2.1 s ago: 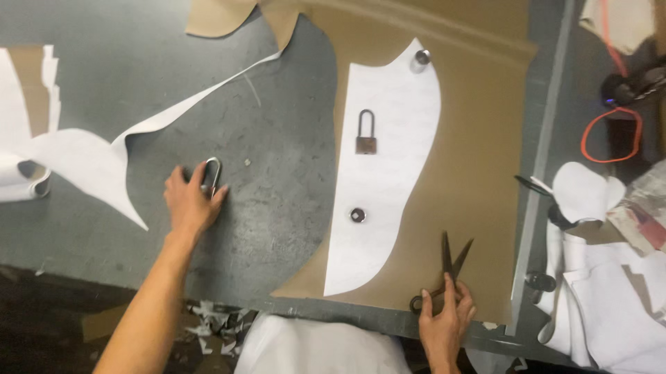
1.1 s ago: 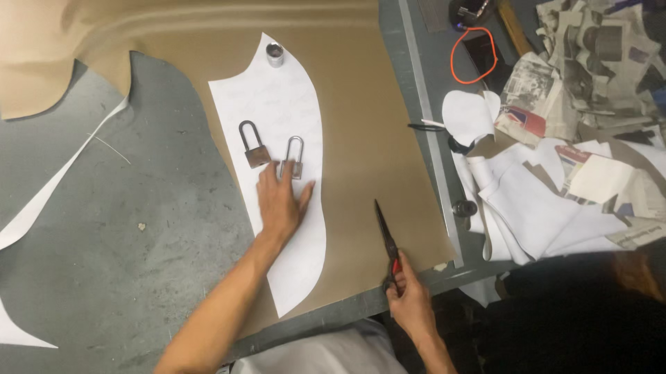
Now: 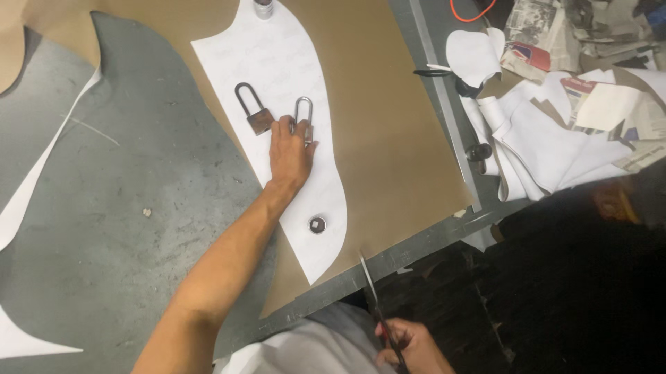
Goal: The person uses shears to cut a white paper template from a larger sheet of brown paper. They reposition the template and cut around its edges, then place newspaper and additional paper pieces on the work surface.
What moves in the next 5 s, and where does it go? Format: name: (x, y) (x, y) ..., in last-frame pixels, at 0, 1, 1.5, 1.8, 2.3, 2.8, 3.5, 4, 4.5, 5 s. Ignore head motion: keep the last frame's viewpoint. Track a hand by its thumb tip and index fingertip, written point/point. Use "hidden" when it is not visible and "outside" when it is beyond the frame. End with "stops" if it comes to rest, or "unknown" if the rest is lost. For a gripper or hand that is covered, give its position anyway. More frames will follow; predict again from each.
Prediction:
black shears with red and black handles: (379, 312) (375, 318) (370, 321) (370, 320) (364, 315) (357, 305) (354, 291) (346, 277) (339, 261) (333, 247)
silver padlock: (303, 123) (329, 132) stops
left hand: (316, 145)/(307, 122) (329, 284)/(337, 254) (328, 286)/(336, 253) (328, 287)/(336, 254) (327, 290)/(329, 244) (327, 291)/(324, 233) (333, 293)/(307, 233) (331, 292)/(305, 233) (329, 290)/(306, 232) (328, 287)/(306, 230)
right hand: (376, 359)/(378, 337) (384, 366)/(380, 343) (374, 370)/(377, 350) (372, 370)/(377, 352) (366, 364)/(371, 348) (355, 352)/(361, 337) (353, 337)/(360, 324) (344, 319)/(351, 307) (336, 301)/(344, 292) (327, 283)/(336, 275)

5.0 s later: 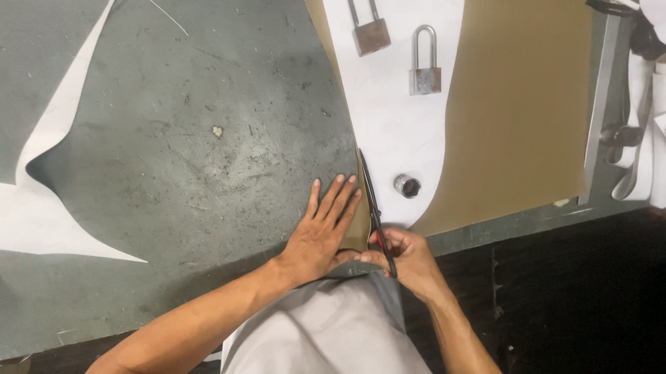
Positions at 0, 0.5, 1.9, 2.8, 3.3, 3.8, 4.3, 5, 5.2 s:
black shears with red and black handles: (376, 214) (373, 190) (369, 137) (367, 107) (358, 79) (352, 49) (347, 13) outside outside
left hand: (360, 258)/(356, 191) (359, 257)/(356, 190) (355, 254)/(354, 195) (350, 253)/(355, 196) (351, 251)/(356, 197) (351, 255)/(358, 205) (348, 259)/(360, 218) (355, 248)/(355, 229) (354, 247)/(353, 230)
right hand: (360, 254)/(368, 244) (359, 231)/(367, 221) (354, 175)/(361, 174) (351, 144)/(358, 146) (340, 119)/(348, 118) (335, 93)/(344, 95) (329, 59)/(340, 67) (319, 12)/(334, 25) outside

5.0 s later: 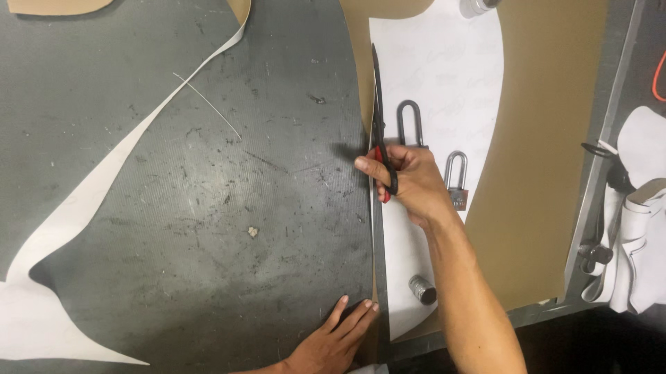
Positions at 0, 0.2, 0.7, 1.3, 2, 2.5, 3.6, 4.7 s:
black shears with red and black handles: (380, 126) (385, 103) (384, 104) (358, 141) (344, 14) outside (348, 2) (367, 33)
large brown sheet with white backing: (543, 114) (543, 114) (552, 108) outside outside outside outside outside
left hand: (360, 353)/(358, 329) (357, 350)/(355, 327) (361, 333)/(367, 316) (352, 101)/(367, 7) outside outside outside outside
right hand: (358, 163)/(366, 166) (364, 143)/(370, 147) (363, 134)/(368, 142) (335, 162)/(331, 174) (321, 3)/(300, 15) outside/(295, 1) outside/(307, 1) (346, 22)/(336, 43)

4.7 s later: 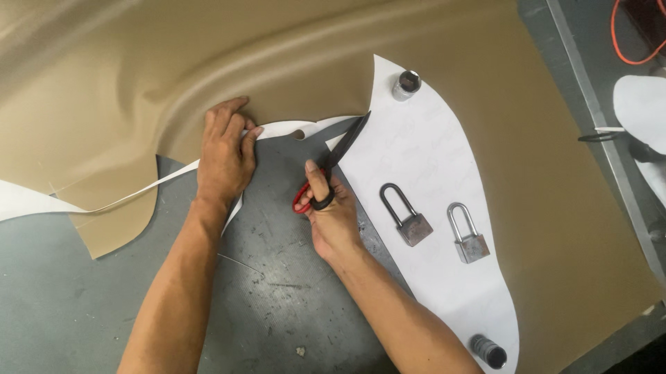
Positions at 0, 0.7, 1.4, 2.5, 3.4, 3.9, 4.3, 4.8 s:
black shears with red and black handles: (331, 162) (359, 150) (371, 133) (397, 255) outside outside outside outside
large brown sheet with white backing: (312, 68) (320, 56) (321, 49) (333, 66) (500, 323) stops
left hand: (259, 130)/(251, 129) (254, 121)/(248, 120) (249, 126)/(242, 123) (227, 143)/(222, 139) outside/(449, 333) outside/(440, 331) stops
right hand: (311, 164)/(312, 179) (339, 161)/(342, 175) (353, 147)/(358, 164) (400, 303)/(405, 295) outside outside outside outside

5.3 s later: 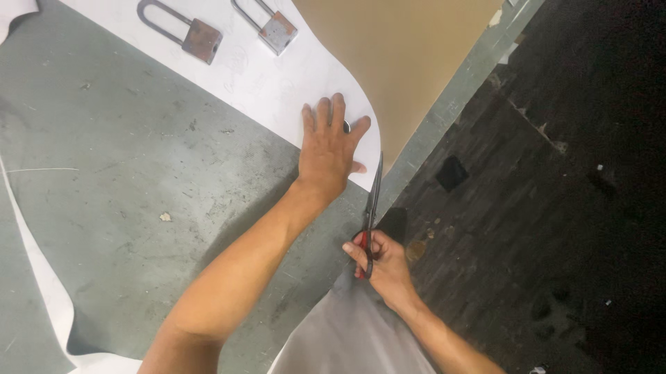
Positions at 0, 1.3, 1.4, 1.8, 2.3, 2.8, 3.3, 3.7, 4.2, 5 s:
black shears with red and black handles: (370, 215) (384, 184) (387, 181) (394, 166) (401, 152) (401, 129) (397, 116) (390, 99) (382, 79) (359, 65)
left hand: (361, 169)/(363, 119) (357, 169)/(362, 114) (358, 167)/(364, 111) (360, 165)/(365, 108) (363, 163)/(365, 105) (363, 159)/(365, 105) (378, 145)/(362, 106) (332, 72)/outside (331, 68)/outside (328, 68)/outside
right hand: (347, 246)/(353, 246) (369, 228)/(377, 223) (372, 223)/(381, 220) (385, 211)/(393, 206) (392, 195)/(401, 188) (399, 177)/(409, 167) (398, 162)/(406, 151) (391, 149)/(400, 139) (381, 130)/(392, 122) (354, 111)/(366, 107)

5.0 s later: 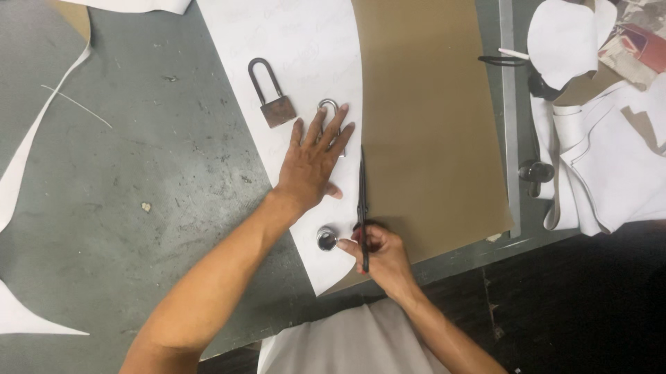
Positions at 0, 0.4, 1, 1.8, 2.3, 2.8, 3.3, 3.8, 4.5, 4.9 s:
black shears with red and black handles: (362, 210) (360, 197) (358, 166) (360, 152) (361, 127) (362, 97) (356, 74) (341, 46) (338, 12) outside
left hand: (338, 199)/(352, 123) (337, 196)/(349, 117) (335, 192)/(343, 112) (336, 190)/(341, 109) (334, 188)/(340, 109) (313, 49)/outside outside outside outside outside
right hand: (341, 244)/(352, 243) (338, 228)/(348, 231) (337, 201)/(346, 203) (340, 182)/(347, 183) (342, 157)/(351, 159) (343, 131)/(353, 135) (338, 112)/(350, 117) (329, 85)/(339, 91) (330, 53)/(341, 56) (327, 30)/(340, 35)

